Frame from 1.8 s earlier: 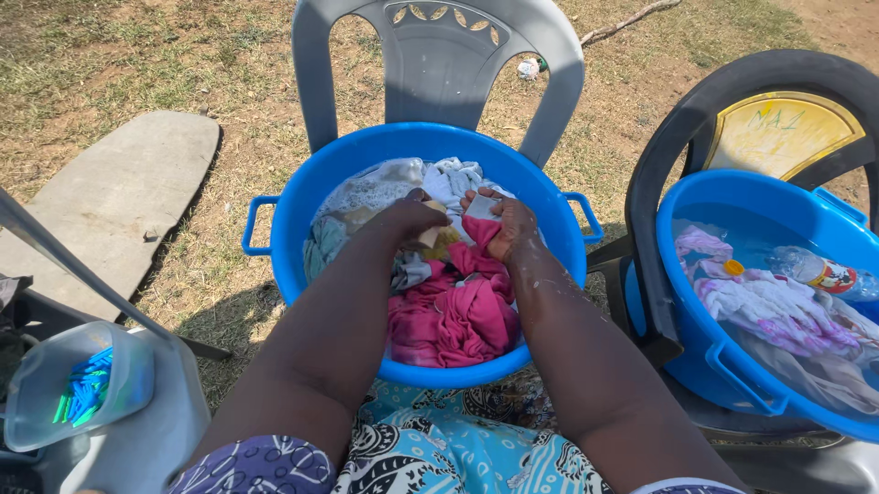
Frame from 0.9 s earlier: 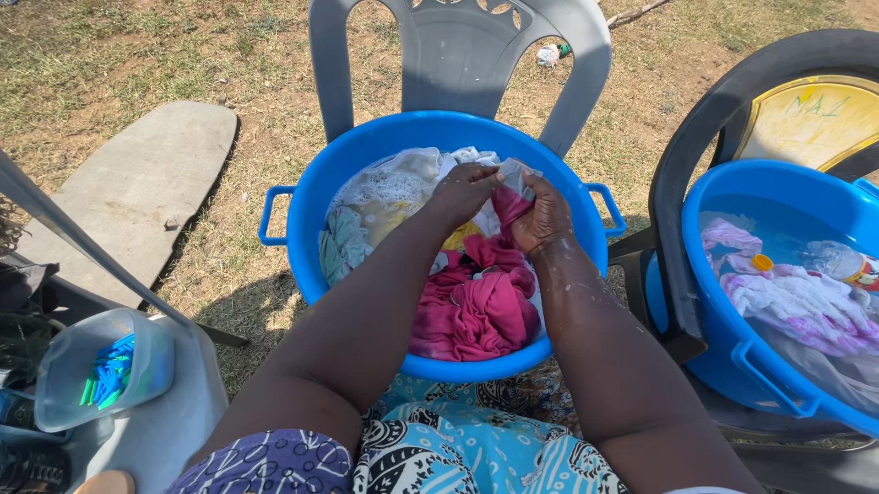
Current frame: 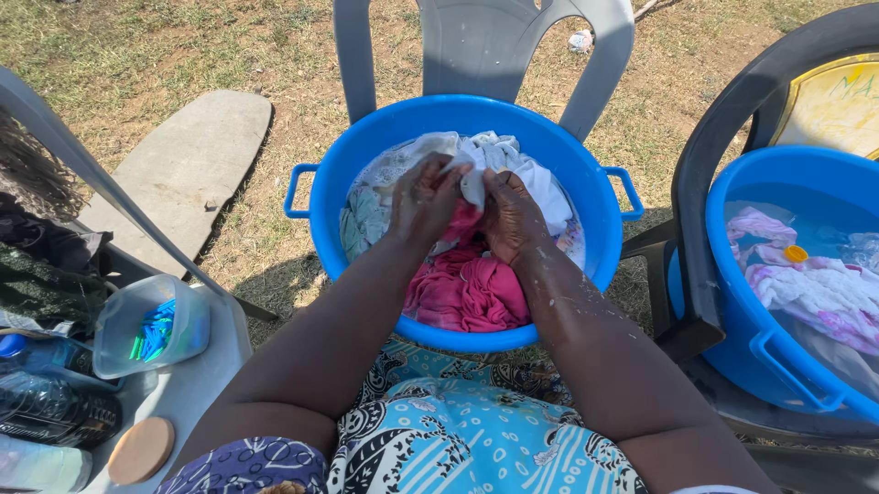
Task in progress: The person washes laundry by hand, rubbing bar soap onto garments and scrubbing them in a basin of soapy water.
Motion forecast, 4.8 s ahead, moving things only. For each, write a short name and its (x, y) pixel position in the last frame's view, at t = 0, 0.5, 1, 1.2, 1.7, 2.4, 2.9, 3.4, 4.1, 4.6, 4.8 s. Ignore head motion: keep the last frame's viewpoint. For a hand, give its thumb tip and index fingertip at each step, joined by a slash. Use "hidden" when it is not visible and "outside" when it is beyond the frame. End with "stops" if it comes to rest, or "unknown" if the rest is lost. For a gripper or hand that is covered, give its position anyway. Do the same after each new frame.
pink garment with grey trim: (464, 281) (441, 268) (468, 289) (484, 299) (465, 283) (474, 283) (462, 268) (480, 259) (487, 274) (477, 233) (468, 206)
left hand: (466, 168)/(463, 169) (565, 253)/(543, 251) (523, 191)/(510, 205) (555, 217)/(533, 228) (467, 170)/(461, 179) (509, 185)/(483, 187) (558, 247)/(544, 242) (450, 163)/(460, 173) (474, 266)/(470, 221) (455, 230)/(454, 192) (402, 156)/(389, 133)
right hand: (487, 177)/(483, 180) (512, 189)/(501, 192) (506, 195)/(502, 207) (521, 181)/(514, 196) (521, 170)/(503, 190) (521, 168)/(476, 176) (530, 195)/(499, 192) (567, 148)/(525, 162) (500, 281)/(503, 228) (504, 186)/(527, 165) (539, 170)/(563, 142)

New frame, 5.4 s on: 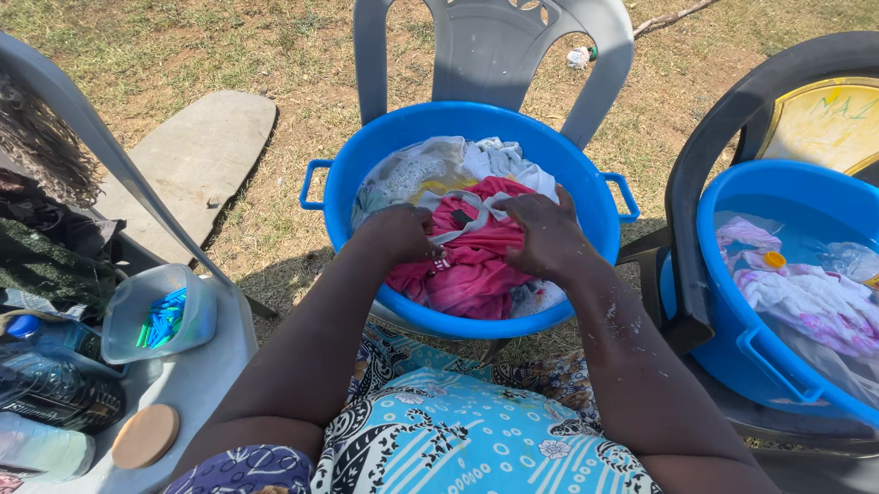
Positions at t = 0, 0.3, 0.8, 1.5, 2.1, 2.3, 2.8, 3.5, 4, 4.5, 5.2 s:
pink garment with grey trim: (474, 254) (487, 254) (478, 258) (478, 267) (483, 258) (478, 264) (478, 268) (480, 267) (473, 275) (470, 266) (464, 258)
left hand: (435, 265)/(417, 235) (462, 259)/(455, 252) (440, 256)/(444, 227) (430, 237)/(427, 229) (444, 241)/(447, 239) (467, 246)/(460, 251) (448, 262)/(450, 242) (465, 253)/(459, 242) (480, 246)/(481, 239) (462, 231)/(459, 227) (457, 186)/(459, 177)
right hand: (510, 257)/(506, 204) (544, 234)/(542, 227) (532, 246)/(525, 218) (456, 248)/(464, 245) (530, 236)/(519, 239) (501, 223)/(509, 224) (513, 186)/(502, 181) (510, 253)/(513, 242) (485, 202)/(484, 211) (493, 193)/(488, 196) (486, 232)/(490, 215)

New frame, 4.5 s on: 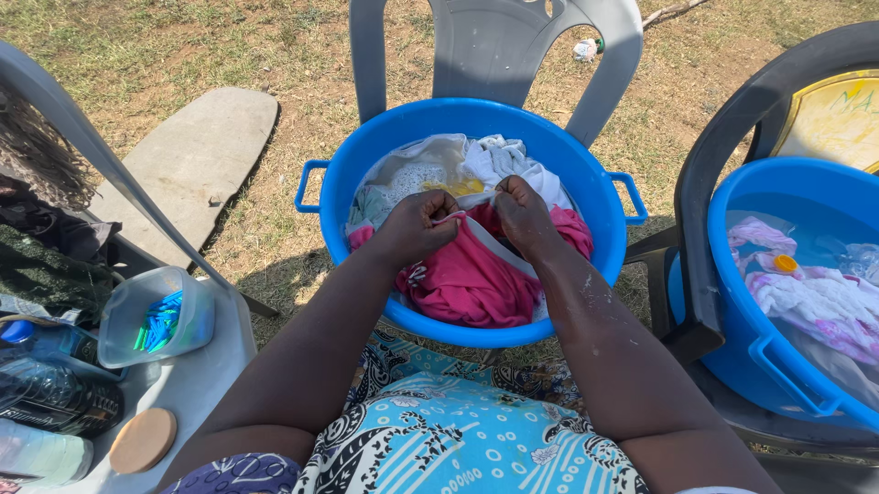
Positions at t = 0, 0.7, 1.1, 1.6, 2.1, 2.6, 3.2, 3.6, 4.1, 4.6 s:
pink garment with grey trim: (470, 270) (463, 263) (476, 290) (473, 292) (462, 272) (472, 293) (470, 283) (471, 282) (466, 260) (472, 238)
left hand: (461, 235)/(459, 230) (456, 189)/(459, 179) (537, 179)/(526, 162) (526, 210)/(510, 213) (435, 204)/(423, 210) (532, 217)/(525, 210) (509, 183)/(494, 200) (509, 189)/(484, 172) (543, 70)/(523, 86) (450, 190)/(444, 157)
right hand: (495, 195)/(489, 198) (487, 236)/(491, 218) (526, 167)/(517, 163) (513, 169)/(498, 173) (467, 200)/(466, 199) (511, 161)/(488, 162) (502, 173)/(486, 177) (553, 161)/(533, 173) (517, 168)/(451, 218) (517, 164)/(463, 186)

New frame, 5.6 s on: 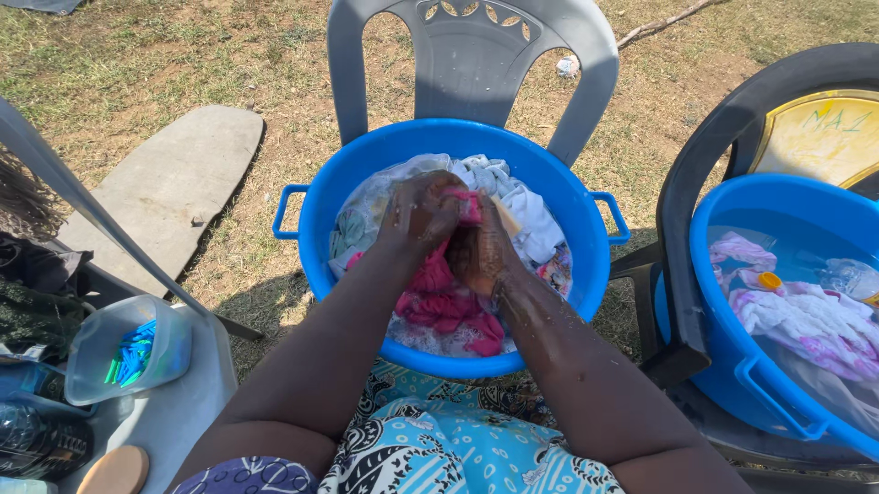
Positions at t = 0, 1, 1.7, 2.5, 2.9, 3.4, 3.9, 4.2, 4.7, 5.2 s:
pink garment with grey trim: (442, 281) (447, 281) (454, 279) (422, 262) (448, 272) (418, 263) (422, 261) (453, 278) (416, 254) (450, 288)
left hand: (451, 199)/(456, 187) (441, 202)/(447, 185) (457, 190)/(472, 192) (546, 299)/(545, 278) (469, 193)/(473, 207) (531, 251)/(525, 247) (524, 245)/(520, 248) (482, 204)/(480, 185) (513, 236)/(518, 218) (528, 219)/(518, 221)
right hand: (478, 205)/(448, 206) (472, 202)/(449, 203) (438, 248)/(437, 237) (490, 189)/(464, 202) (457, 239)/(451, 216) (499, 193)/(478, 184) (504, 189)/(486, 191) (492, 208)/(473, 205) (525, 182)/(494, 196) (518, 184)/(511, 205)

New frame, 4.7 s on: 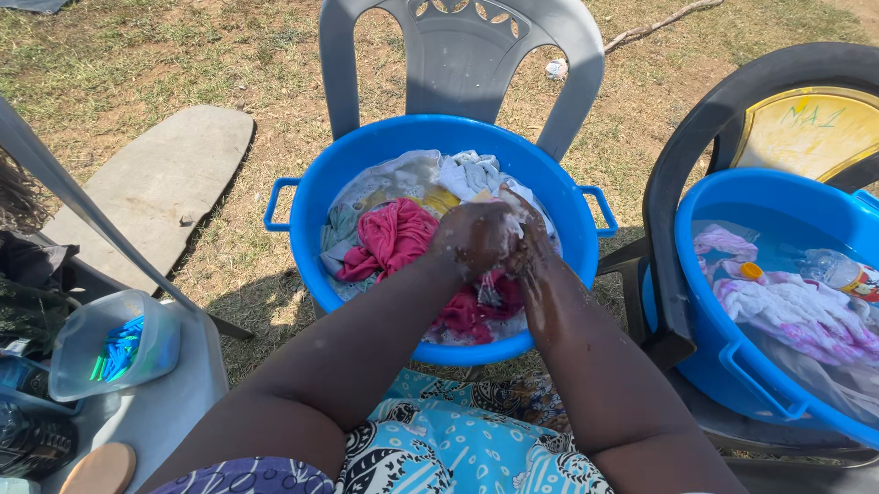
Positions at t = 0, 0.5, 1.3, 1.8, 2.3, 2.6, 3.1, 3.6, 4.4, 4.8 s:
pink garment with grey trim: (412, 250) (446, 283) (419, 254) (422, 253) (421, 272) (445, 268) (452, 264) (470, 247) (463, 209) (493, 222)
left hand: (508, 232)/(513, 214) (523, 214)/(513, 217) (567, 284)/(555, 273) (541, 230)/(527, 240) (394, 148)/(384, 171) (418, 179)/(396, 190) (428, 189)/(405, 194) (451, 278)/(440, 205) (437, 171)/(417, 131) (486, 193)/(482, 181)
right hand: (520, 180)/(489, 194) (512, 182)/(506, 202) (534, 186)/(524, 198) (531, 189)/(515, 192) (435, 283)/(434, 227) (557, 205)/(566, 194) (473, 251)/(486, 237) (462, 255)/(484, 206) (445, 205)/(429, 233) (526, 176)/(500, 173)

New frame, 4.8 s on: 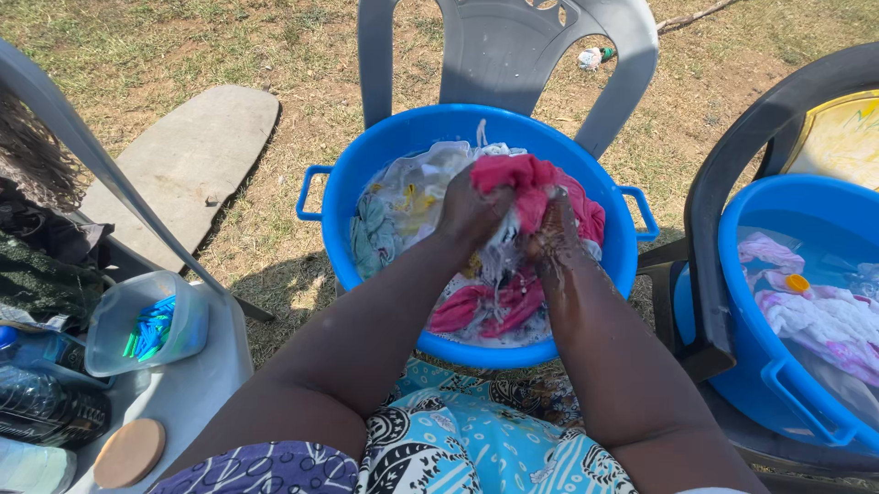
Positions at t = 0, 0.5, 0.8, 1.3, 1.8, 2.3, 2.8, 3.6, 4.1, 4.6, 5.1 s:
pink garment with grey trim: (519, 220) (517, 208) (530, 209) (518, 209) (514, 211) (522, 197) (503, 197) (504, 197) (515, 210) (496, 242) (527, 266)
left hand: (514, 189)/(510, 176) (496, 195)/(506, 201) (471, 186)/(477, 194) (496, 203)/(503, 201) (477, 172)/(474, 174) (521, 178)/(505, 199) (561, 235)/(551, 234) (551, 251)/(539, 254) (507, 223)/(497, 200) (485, 188)/(480, 197) (541, 261)/(528, 219)
right hand: (556, 173)/(528, 169) (549, 159)/(532, 148) (481, 216)/(488, 204) (492, 207)/(510, 203) (516, 195)/(524, 195) (520, 187)/(500, 209) (546, 181)/(531, 201) (523, 183)/(505, 194) (518, 184)/(495, 175) (499, 228)/(490, 223) (562, 196)/(549, 186)

